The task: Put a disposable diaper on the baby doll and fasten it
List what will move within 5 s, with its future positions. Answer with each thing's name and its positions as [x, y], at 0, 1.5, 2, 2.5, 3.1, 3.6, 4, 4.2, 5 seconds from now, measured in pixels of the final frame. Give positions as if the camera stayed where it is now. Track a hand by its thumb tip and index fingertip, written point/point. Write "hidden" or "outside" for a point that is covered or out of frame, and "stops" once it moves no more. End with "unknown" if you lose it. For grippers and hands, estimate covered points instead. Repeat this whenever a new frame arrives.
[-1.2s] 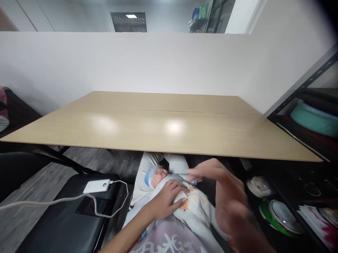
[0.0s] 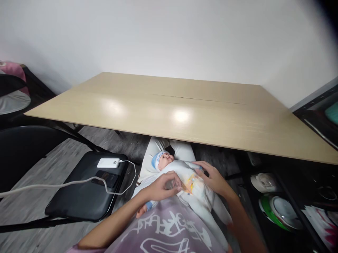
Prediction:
baby doll in white outfit: [184, 183] [180, 183] [176, 179] [178, 178] [179, 181] [176, 186] [195, 177] [202, 172] [188, 129]
white disposable diaper: [196, 190] [207, 201] [196, 173] [186, 147] stops
left hand: [182, 189]/[180, 188] [219, 192]/[217, 175] [218, 204]/[214, 184] [215, 209]/[212, 189] [208, 212]/[216, 194] [153, 189]/[144, 174] [165, 175]/[166, 154] [175, 160]/[179, 142] [167, 121]/[162, 117]
right hand: [197, 169]/[192, 165] [209, 214]/[207, 202] unknown

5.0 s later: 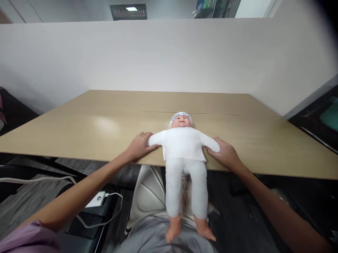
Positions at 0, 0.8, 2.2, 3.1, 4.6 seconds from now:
baby doll in white outfit: [184, 156] [177, 112] [177, 108] stops
white disposable diaper: [186, 193] [186, 193] [186, 193] outside [181, 166]
left hand: [159, 145]/[154, 139] [161, 110]/[156, 106] [182, 208]/[185, 207] [203, 237]/[197, 219] [163, 160]/[164, 162]
right hand: [208, 147]/[210, 145] [193, 111]/[195, 109] [208, 193]/[206, 186] [224, 234]/[211, 202] [172, 160]/[171, 147]

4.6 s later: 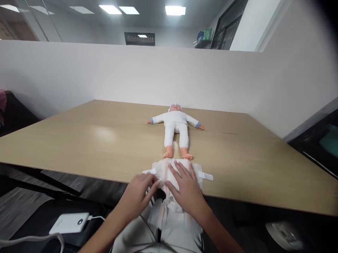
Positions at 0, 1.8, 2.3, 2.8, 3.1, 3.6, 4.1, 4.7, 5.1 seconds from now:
baby doll in white outfit: [176, 124] [169, 112] [173, 118] [174, 122] [172, 121] [172, 121] [173, 121] [175, 133] [175, 133]
white disposable diaper: [177, 191] hidden [173, 141] [173, 141] [173, 141] [173, 141] [173, 141] [174, 137] [176, 126]
left hand: [158, 182]/[158, 184] [181, 113]/[185, 108] [184, 133]/[189, 125] [159, 148]/[166, 138] [155, 147]/[167, 138] [154, 147]/[167, 140] [155, 143]/[167, 140] [164, 141]/[167, 141] [168, 119]/[169, 121]

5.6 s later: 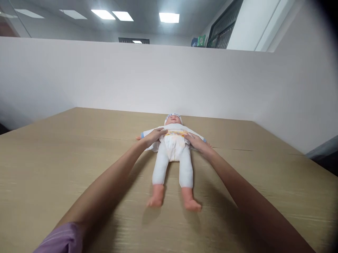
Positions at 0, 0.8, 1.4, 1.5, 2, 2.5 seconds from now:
white disposable diaper: [174, 145] [179, 164] [178, 167] [179, 167] [177, 168] [175, 161]
right hand: [184, 135]/[180, 136] [202, 161]/[205, 162] [203, 157]/[209, 165] [201, 152]/[206, 160] [191, 154]/[188, 151] [193, 164]/[186, 150]

